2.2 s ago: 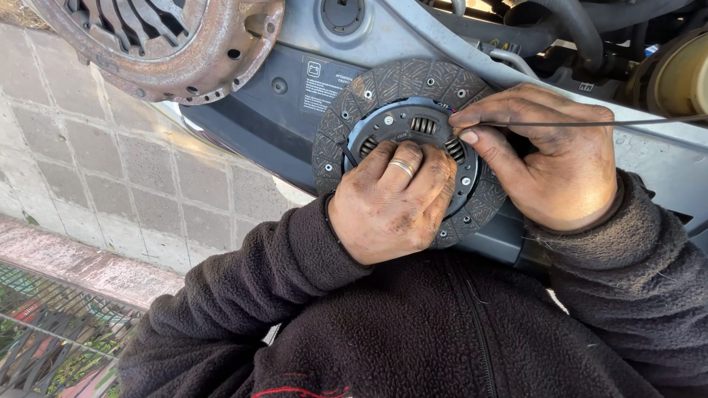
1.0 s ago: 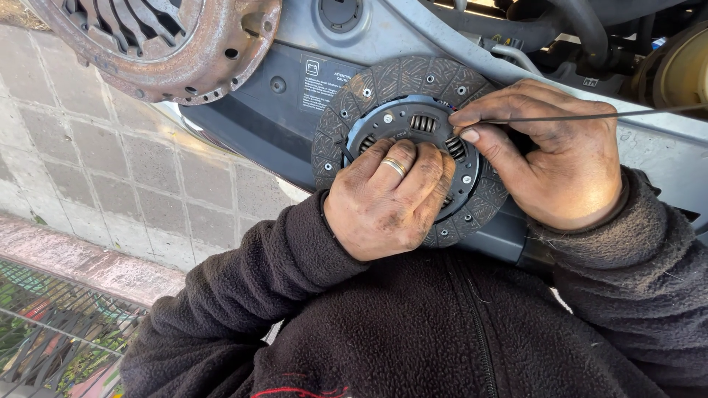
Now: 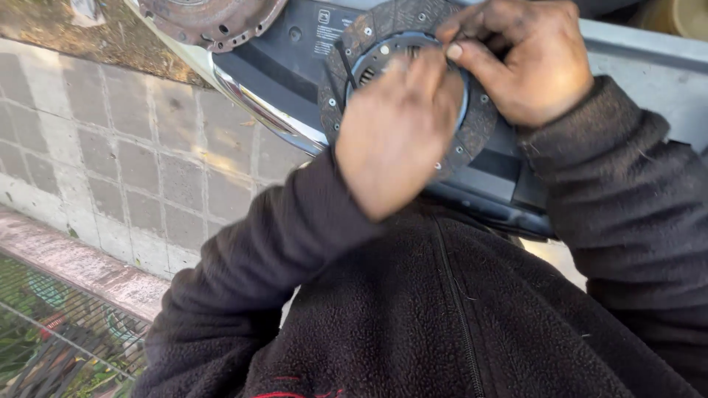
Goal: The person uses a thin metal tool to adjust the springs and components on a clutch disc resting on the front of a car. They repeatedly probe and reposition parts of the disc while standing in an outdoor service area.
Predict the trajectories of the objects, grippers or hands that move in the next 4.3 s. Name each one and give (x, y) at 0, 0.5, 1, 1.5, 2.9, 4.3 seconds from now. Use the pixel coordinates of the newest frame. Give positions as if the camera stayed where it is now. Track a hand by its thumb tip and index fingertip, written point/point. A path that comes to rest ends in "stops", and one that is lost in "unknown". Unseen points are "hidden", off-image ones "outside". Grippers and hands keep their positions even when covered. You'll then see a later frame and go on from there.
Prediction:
long black zip tie: (442, 42) (432, 29) (431, 26) (422, 29) (441, 36) (452, 46)
left hand: (441, 112)/(442, 90) (434, 67)/(427, 62) (432, 73)/(427, 61) (481, 167)/(464, 145) (403, 102)/(409, 74) (409, 125)/(409, 109)
right hand: (452, 46)/(451, 32) (436, 34)/(446, 17) (440, 30)/(445, 19) (439, 38)/(435, 29) (433, 50)/(433, 39) (443, 74)/(437, 58)

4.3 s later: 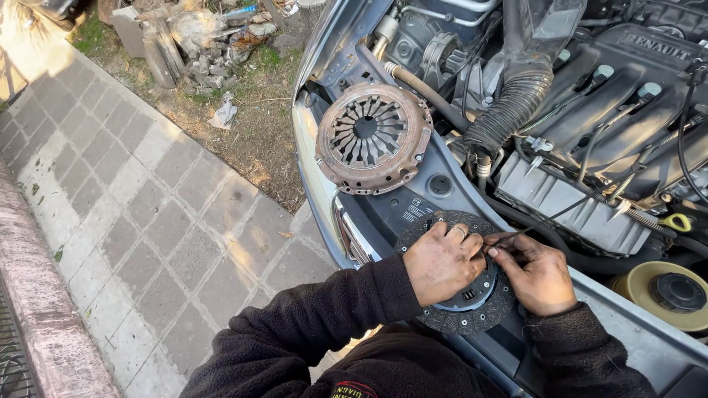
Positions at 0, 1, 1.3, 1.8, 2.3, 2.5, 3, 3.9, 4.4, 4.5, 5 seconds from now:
long black zip tie: (503, 239) (507, 229) (511, 227) stops
left hand: (469, 272)/(470, 263) (472, 260)/(476, 250) (475, 262)/(479, 250) (472, 263)/(472, 253) (473, 267)/(470, 257) (473, 267)/(471, 254) (471, 266)/(476, 250) (473, 256)/(476, 242) (475, 254)/(480, 240) (477, 255)/(482, 242) (470, 266)/(478, 247)

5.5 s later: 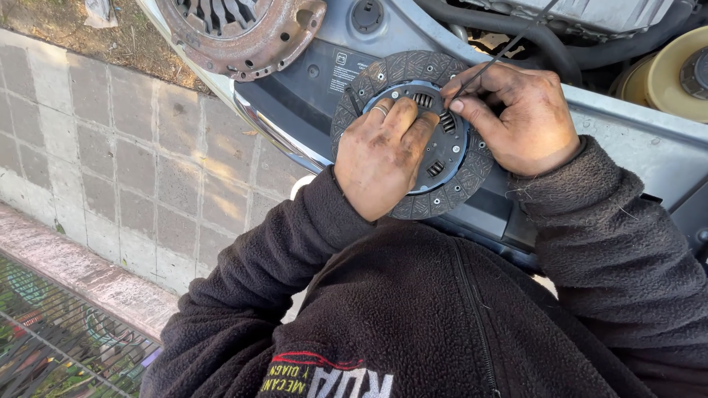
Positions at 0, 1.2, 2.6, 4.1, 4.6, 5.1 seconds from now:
long black zip tie: (473, 77) hidden hidden (414, 45) hidden hidden
left hand: (419, 146)/(435, 116) (456, 142)/(447, 124) (476, 136)/(478, 131) (405, 111)/(406, 96) (423, 138)/(425, 131) (413, 135)/(426, 105)
right hand: (453, 103)/(453, 91) (459, 104)/(454, 86) (485, 94)/(470, 76) (418, 79)/(425, 60) (431, 96)/(421, 82) (419, 81)/(414, 65)

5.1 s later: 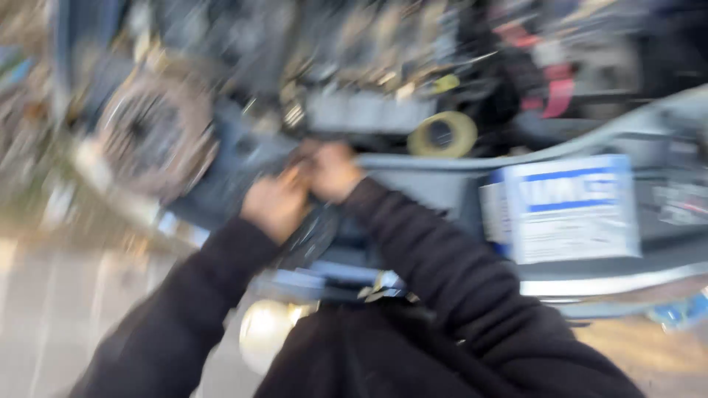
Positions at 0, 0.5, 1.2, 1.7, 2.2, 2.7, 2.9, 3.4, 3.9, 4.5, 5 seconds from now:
long black zip tie: hidden hidden (287, 128) (297, 144) (308, 157) (289, 164) (289, 155) (294, 161) (294, 156) (290, 161) (287, 164)
left hand: (305, 203)/(306, 182) (297, 196)/(288, 180) (288, 183)/(273, 172) (287, 189)/(273, 178) (294, 193)/(280, 181) (291, 191)/(284, 187) (293, 191)/(286, 184) (297, 186)/(291, 180) (299, 190)/(293, 184) (295, 183)/(292, 173) (299, 186)/(298, 177)
right hand: (298, 168)/(294, 162) (292, 157)/(287, 151) (284, 155)/(279, 143) (284, 162)/(274, 147) (292, 168)/(289, 160) (293, 172)/(292, 163) (291, 169)/(292, 161) (296, 170)/(292, 163) (295, 168)/(293, 160) (295, 169)/(294, 162) (299, 174)/(295, 163)

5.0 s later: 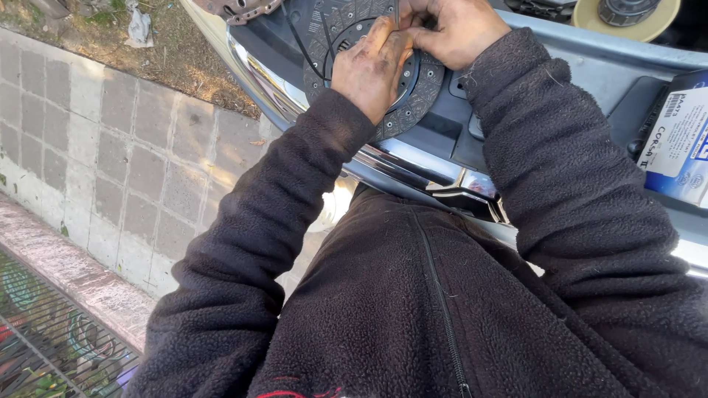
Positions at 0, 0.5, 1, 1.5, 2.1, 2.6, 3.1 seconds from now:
long black zip tie: (398, 18) (399, 17) (408, 33) (402, 36) (405, 47) (405, 44) (410, 50)
left hand: (407, 53)/(410, 38) (404, 56)/(406, 42) (409, 46)/(400, 22) (395, 24)/(391, 25) (398, 38)/(392, 34) (399, 36)/(389, 31) (402, 46)/(395, 38)
right hand: (409, 37)/(408, 21) (408, 36)/(410, 22) (416, 59)/(409, 18) (413, 54)/(415, 43) (421, 58)/(422, 55) (409, 43)/(420, 44) (419, 33)/(427, 33)

